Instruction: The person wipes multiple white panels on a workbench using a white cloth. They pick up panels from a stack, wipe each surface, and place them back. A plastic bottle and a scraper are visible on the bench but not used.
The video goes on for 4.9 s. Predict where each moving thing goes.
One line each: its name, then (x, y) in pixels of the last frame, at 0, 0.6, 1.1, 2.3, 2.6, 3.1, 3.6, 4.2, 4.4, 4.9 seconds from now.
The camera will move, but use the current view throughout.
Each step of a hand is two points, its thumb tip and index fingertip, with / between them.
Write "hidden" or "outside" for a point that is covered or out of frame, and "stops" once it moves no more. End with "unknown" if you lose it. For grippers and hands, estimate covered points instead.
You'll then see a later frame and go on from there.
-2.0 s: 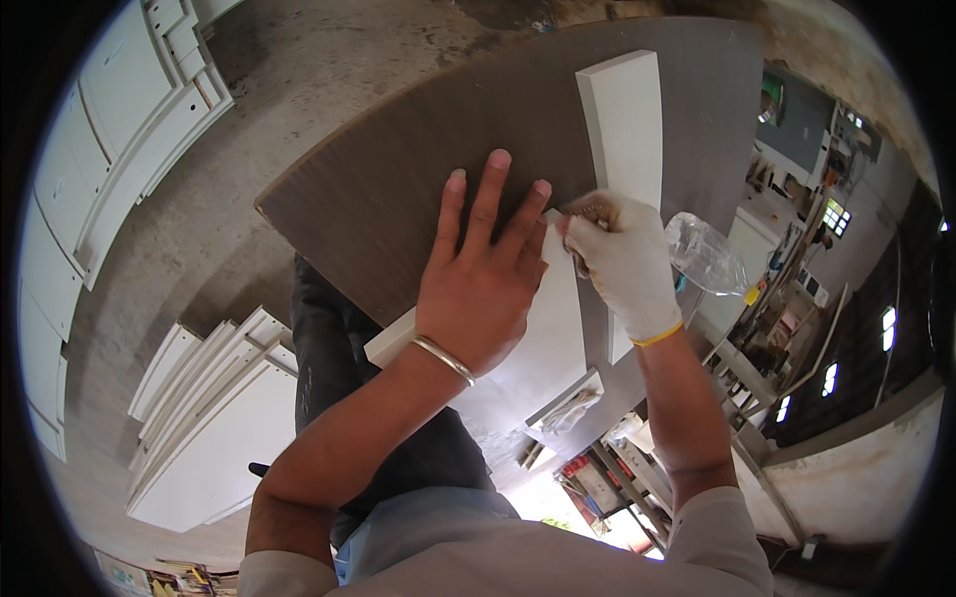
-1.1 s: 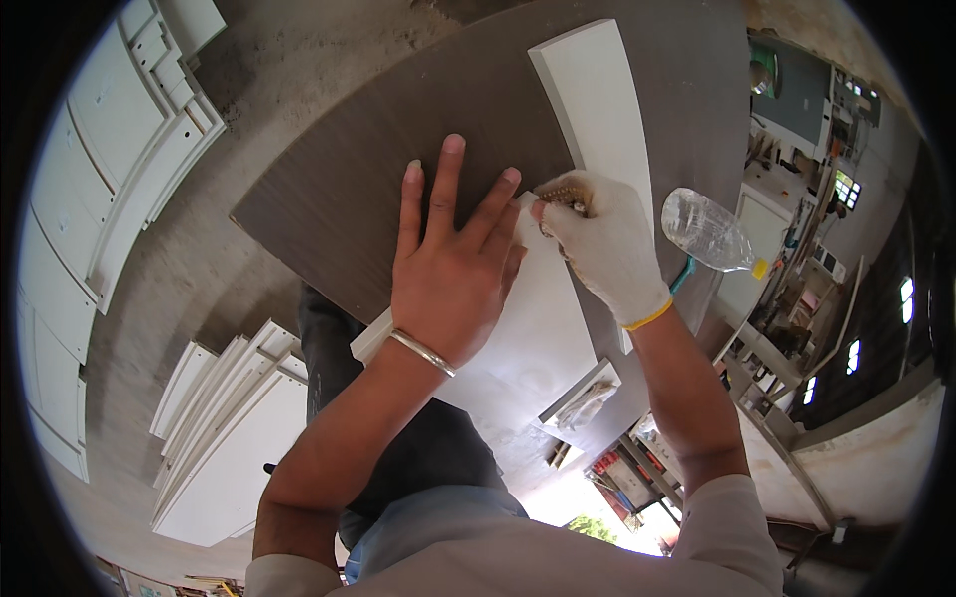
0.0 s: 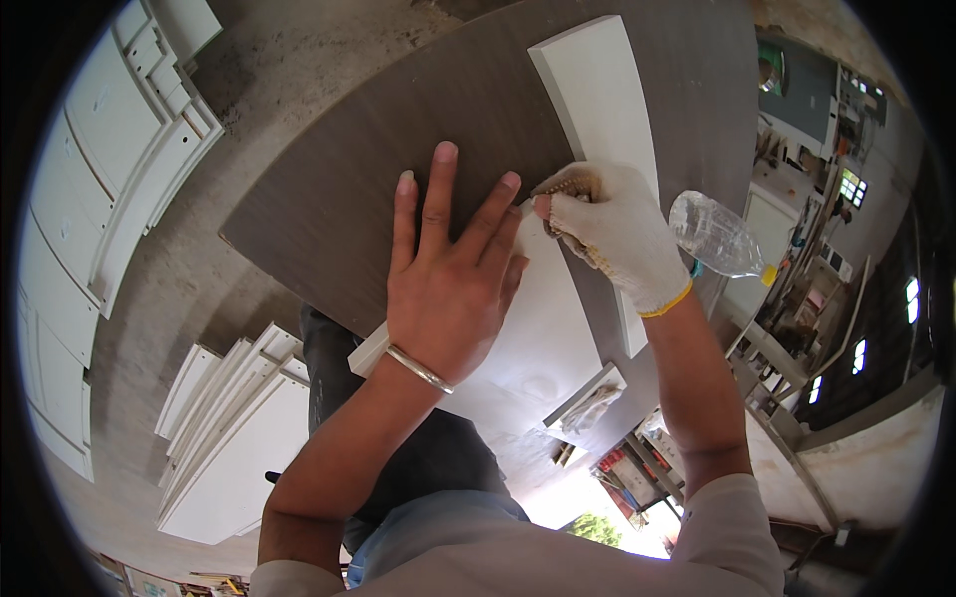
wide white rectangular panel: (523, 346) (474, 329) stops
white cloth: (592, 409) (592, 409) (592, 409) (592, 409) (592, 409) (592, 409) (592, 409) (592, 404) (610, 431) (575, 436)
small beige filler stick: (527, 207) hidden hidden hidden hidden hidden (625, 358) stops
left hand: (511, 264)/(512, 216) (485, 256)/(506, 200) (436, 151)/(421, 134) (485, 193)/(477, 189) (460, 177)/(453, 174) (434, 126)/(403, 124) (409, 80)/(380, 74) (405, 257)/(434, 214) (541, 350)/(581, 338) (608, 345)/(606, 339)
right hand: (549, 201)/(541, 210) (562, 228)/(562, 215) (556, 234)/(562, 219) (538, 226)/(541, 209) (535, 213)/(536, 201) (620, 326)/(625, 312) (622, 366)/(618, 360) (573, 399)/(586, 393) (601, 450)/(599, 432) (577, 452)/(573, 428)

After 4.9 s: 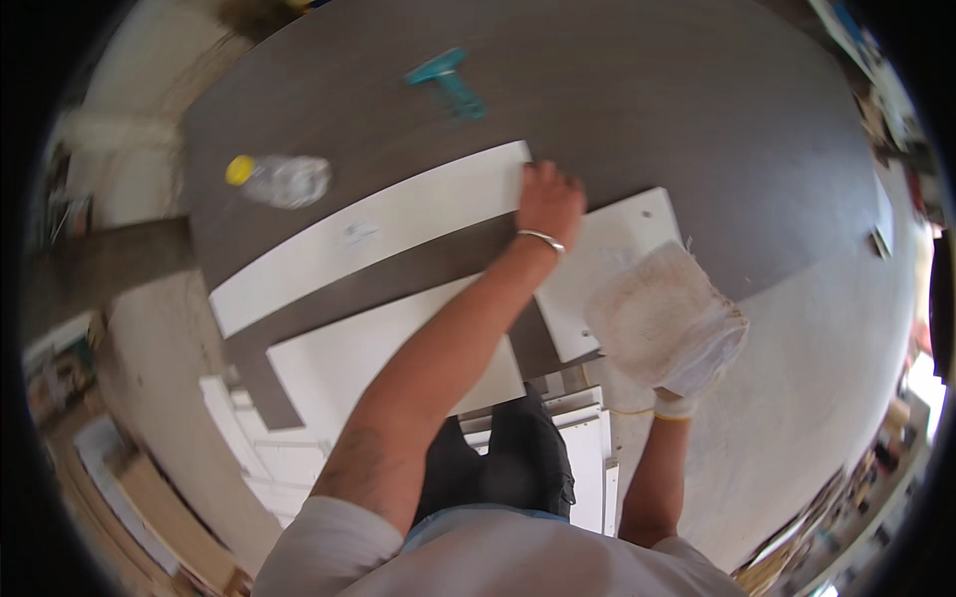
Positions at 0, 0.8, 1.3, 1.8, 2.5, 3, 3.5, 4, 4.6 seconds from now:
wide white rectangular panel: (385, 349) (385, 349) (406, 354) (421, 347) (359, 369) (394, 352) (405, 353) (393, 355) (372, 331)
white cloth: (665, 318) (521, 261) (321, 327) (285, 380) (458, 361) (389, 418) (463, 281) (629, 250) hidden
left hand: (570, 196)/(566, 195) (416, 393)/(398, 361) (457, 395)/(446, 363) (451, 376)/(440, 342) (358, 375)/(339, 345) (336, 359)/(328, 324) (329, 362)/(321, 326) (390, 408)/(366, 379) (380, 395)/(381, 396)
right hand: (707, 327)/(691, 295) (594, 269)/(580, 237) (361, 348)/(344, 326) (338, 417)/(315, 410) (488, 394)/(470, 365) (416, 443)/(392, 427) (475, 317)/(469, 285) (638, 305)/(654, 265) (325, 418)/(321, 416)

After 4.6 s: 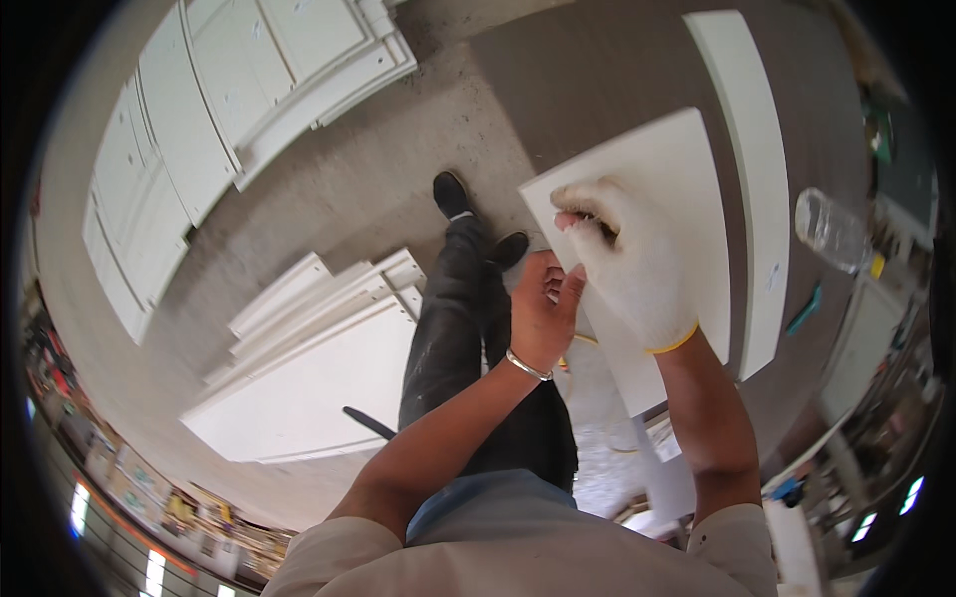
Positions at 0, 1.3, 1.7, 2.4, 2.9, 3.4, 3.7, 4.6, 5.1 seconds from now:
wide white rectangular panel: (657, 246) (662, 280) (665, 281) (660, 278) (656, 286) (658, 259) (648, 262) (639, 278) (605, 257)
left hand: (583, 272)/(567, 263) (606, 238)/(583, 229) (606, 240)/(586, 228) (605, 246)/(584, 232) (600, 251)/(580, 235) (579, 242)/(559, 221) (525, 193)/(519, 190) (560, 259)/(545, 255) (573, 277)/(568, 263)
right hand: (578, 220)/(572, 207) (589, 195)/(567, 177) (585, 195)/(570, 178) (588, 194)/(583, 179) (578, 201)/(572, 183) (605, 210)/(599, 193) (650, 320)/(641, 302) (639, 407)/(636, 392) (683, 383)/(676, 365)

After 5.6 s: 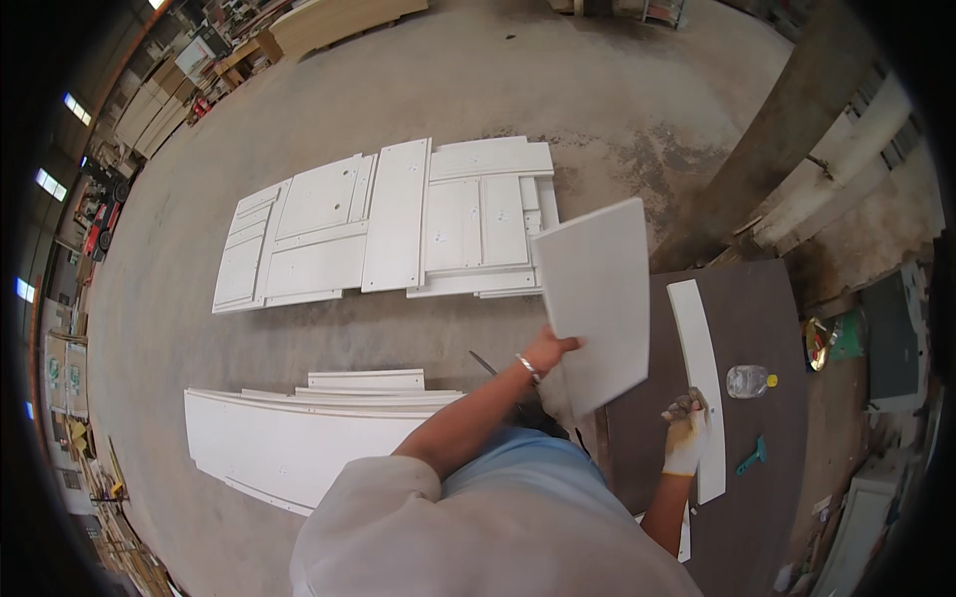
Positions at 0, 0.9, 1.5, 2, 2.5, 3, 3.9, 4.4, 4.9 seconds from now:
wide white rectangular panel: (600, 306) (567, 319) (440, 260) (375, 223) (347, 200) (322, 190) (288, 174) (279, 186) (330, 186)
left hand: (582, 343)/(583, 332) (494, 347)/(501, 325) (460, 308)/(462, 299) (409, 305)/(413, 290) (375, 264)/(375, 246) (345, 218)/(352, 218) (322, 210)/(321, 212) (319, 243)/(316, 245) (332, 274)/(331, 279)
right hand: (699, 404)/(693, 391) (699, 355)/(678, 333) (638, 268)/(626, 264) (528, 218)/(509, 231) (441, 200)/(437, 218) (359, 188)/(360, 198) (385, 271)/(379, 281) (376, 264)/(372, 274) (374, 274)/(368, 283)

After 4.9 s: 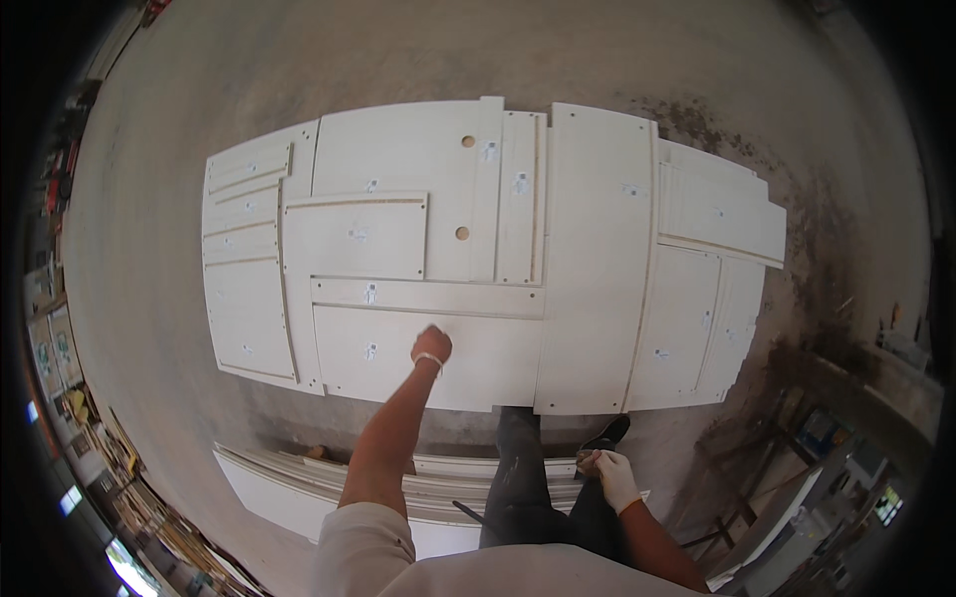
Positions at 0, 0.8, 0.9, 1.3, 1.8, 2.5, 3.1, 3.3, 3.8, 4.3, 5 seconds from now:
white cloth: hidden (718, 585) (718, 585) (718, 585) (718, 585) (718, 584) (718, 585) outside outside outside (723, 576)
left hand: (443, 336)/(437, 338) (563, 499)/(545, 494) (614, 481)/(596, 474) (707, 468)/(696, 459) (744, 465)/(738, 456) (751, 506)/(746, 499) (764, 533)/(760, 526) (773, 519)/(770, 511) (791, 484)/(793, 471) (765, 499)/(781, 496) (759, 493)/(774, 496)
right hand: (597, 450)/(584, 458) (694, 542)/(689, 534) (679, 552)/(676, 544) (637, 564)/(636, 556) (679, 574)/(680, 565) (706, 567)/(712, 572) (708, 574)/(707, 572) outside/(710, 595) outside/(706, 592) outside/(684, 596) (701, 579)/(700, 564)

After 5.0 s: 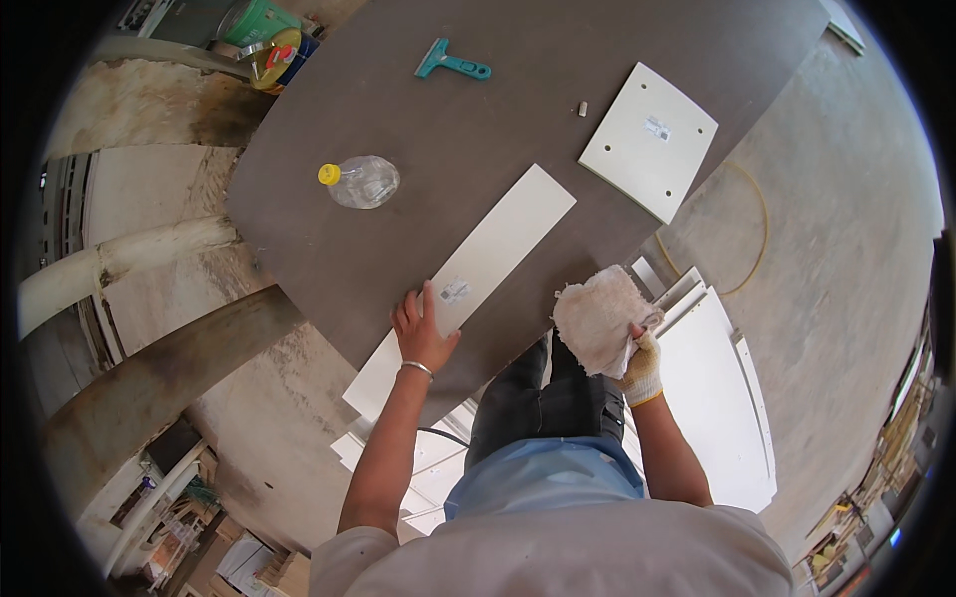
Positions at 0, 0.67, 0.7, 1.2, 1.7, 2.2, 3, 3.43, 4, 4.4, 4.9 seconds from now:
long narrow white panel: (460, 287) (458, 296) (458, 296) (458, 296) (458, 296) (464, 293) (469, 293) (465, 292) (463, 292) (467, 296) (464, 306)
white cloth: (602, 319) (582, 259) (581, 252) (515, 208) (502, 218) (495, 226) (561, 181) (540, 220) (572, 203) (529, 242) (441, 252)
clear plastic bottle with yellow cap: (361, 182) (381, 172) (384, 170) (397, 195) (416, 211) (392, 198) stops
left hand: (452, 332)/(424, 282) (384, 185)/(359, 163) (390, 182)/(366, 159) (403, 199)/(420, 179) (418, 225)/(404, 195) (435, 300)/(403, 282) (439, 311)/(410, 288) (434, 310)/(406, 287) (433, 308)/(406, 287) (440, 311)/(411, 289) (445, 309)/(412, 289)
right hand: (634, 327)/(616, 302) (617, 269)/(597, 252) (618, 262)/(597, 244) (557, 201)/(528, 190) (559, 210)/(523, 201) (498, 261)/(493, 229) (534, 218)/(546, 190) (519, 251)/(528, 226) (529, 261)/(531, 229) (524, 275)/(522, 243) (466, 287)/(452, 270)

